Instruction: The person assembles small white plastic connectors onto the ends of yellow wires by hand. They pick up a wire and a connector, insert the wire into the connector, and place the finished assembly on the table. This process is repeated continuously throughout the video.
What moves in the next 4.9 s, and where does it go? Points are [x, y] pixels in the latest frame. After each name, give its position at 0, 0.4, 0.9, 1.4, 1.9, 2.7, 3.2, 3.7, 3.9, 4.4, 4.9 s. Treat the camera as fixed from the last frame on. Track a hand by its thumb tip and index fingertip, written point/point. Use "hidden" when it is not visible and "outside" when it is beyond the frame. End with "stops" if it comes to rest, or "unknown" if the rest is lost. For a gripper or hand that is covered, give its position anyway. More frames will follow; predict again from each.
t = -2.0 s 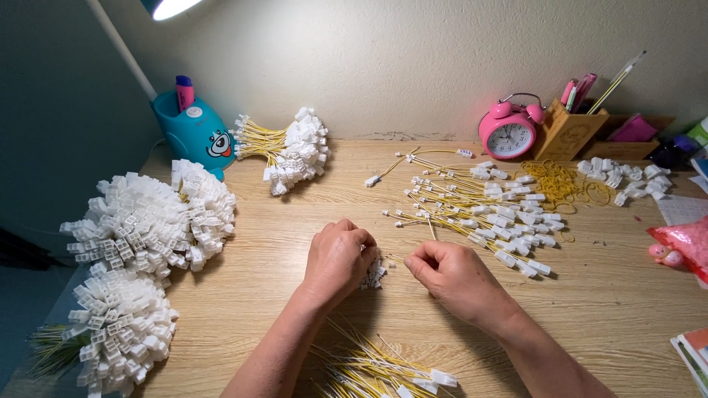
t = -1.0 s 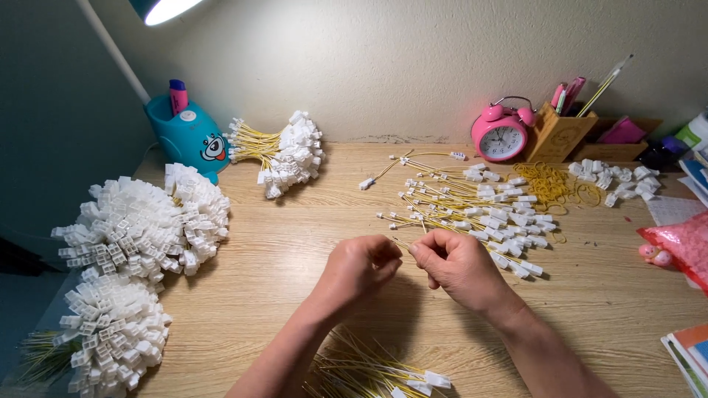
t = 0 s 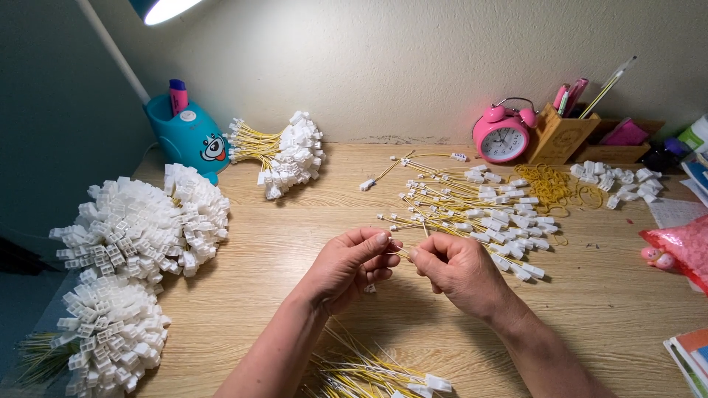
small white connector: [391, 239] [395, 242] [391, 239] [393, 243] [395, 245] [403, 254] stops
left hand: [386, 235]/[390, 236] [393, 238]/[390, 237] [388, 235]/[391, 236] [390, 240]/[394, 241] [389, 242]/[395, 244] [400, 250]/[402, 255] [396, 244]/[397, 249] stops

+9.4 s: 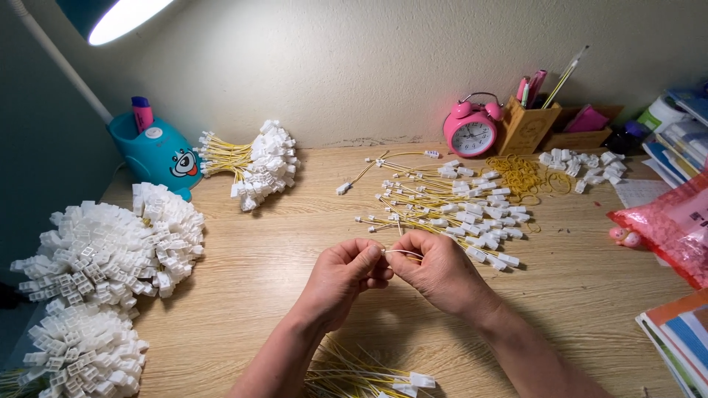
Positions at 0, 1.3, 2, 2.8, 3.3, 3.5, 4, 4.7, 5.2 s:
yellow and white wire with white plug: [412, 254] [426, 248] stops
small white connector: [383, 250] [391, 227] stops
yellow and white wire with white plug: hidden [389, 372] [421, 305] [383, 279] [380, 273] [381, 267] [372, 260] [369, 269] [372, 273]
left hand: [379, 248]/[382, 259] [345, 249]/[350, 243] [414, 306]/[413, 324] [376, 280]/[368, 288] [370, 275]/[373, 280] [366, 268]/[370, 272] [359, 265]/[361, 260] [348, 272]/[350, 265] [352, 278]/[354, 274]
right hand: [390, 256]/[390, 266] [414, 389]/[413, 365] [429, 315]/[433, 300] [382, 281]/[382, 283] [384, 274]/[388, 281] [383, 269]/[388, 273] [378, 255]/[379, 257] [381, 269]/[384, 272] [386, 274]/[391, 275]

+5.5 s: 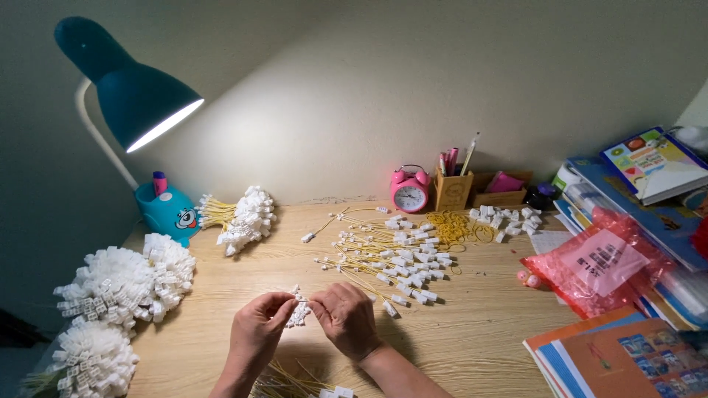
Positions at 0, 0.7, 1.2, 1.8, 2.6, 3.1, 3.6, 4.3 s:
left hand: [295, 303]/[296, 302] [304, 297]/[303, 298] [299, 300]/[301, 302] [301, 302]/[303, 298] [298, 299]/[300, 303] [299, 300]/[301, 304] [300, 296]/[303, 296] [276, 282]/[279, 275]

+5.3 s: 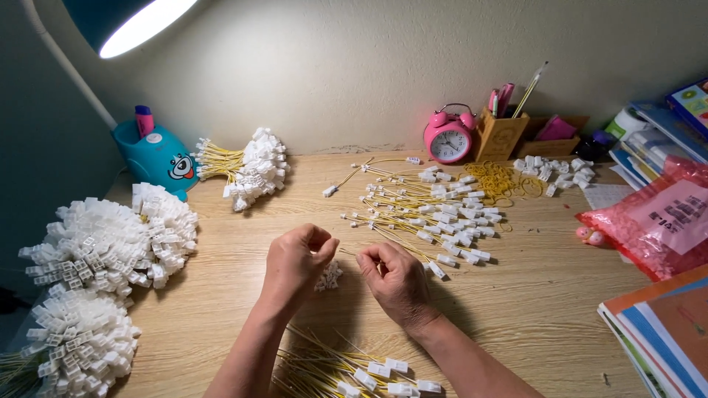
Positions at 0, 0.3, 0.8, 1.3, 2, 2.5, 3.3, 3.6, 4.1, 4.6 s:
yellow and white wire with white plug: [361, 256] [363, 256] [359, 262] [365, 260] [372, 256] [369, 257] [374, 263] [370, 267] [374, 262] [374, 262]
left hand: [334, 243]/[331, 241] [337, 253]/[338, 247] [344, 254]/[344, 255] [343, 253]/[345, 255] [333, 249]/[342, 246] [335, 252]/[342, 249] [341, 256]/[347, 256] [338, 253]/[342, 252] [340, 257]/[345, 258] [339, 258]/[344, 259]
right hand: [360, 255]/[361, 259] [364, 256]/[364, 261] [354, 262]/[355, 262] [354, 263]/[357, 256] [363, 257]/[364, 262] [364, 253]/[367, 262] [365, 263]/[367, 272] [358, 266]/[361, 276] [364, 264]/[366, 274] [365, 263]/[366, 275]

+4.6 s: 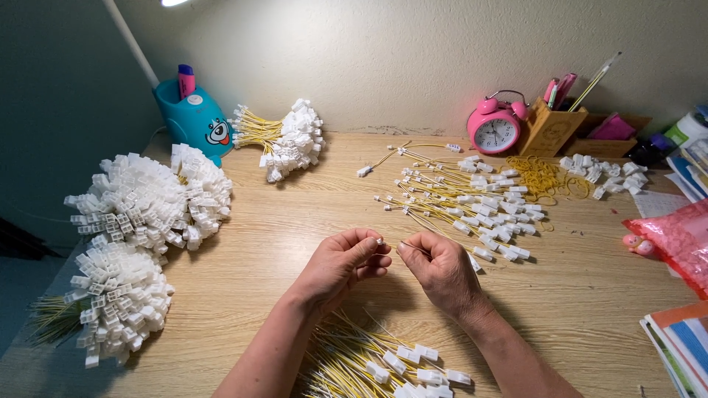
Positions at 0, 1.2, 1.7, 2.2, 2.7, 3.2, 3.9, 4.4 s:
right hand: [403, 247]/[403, 259] [399, 252]/[396, 256] [399, 249]/[399, 255] [405, 235]/[399, 240] [400, 242]/[400, 244] [409, 249]/[415, 256] stops

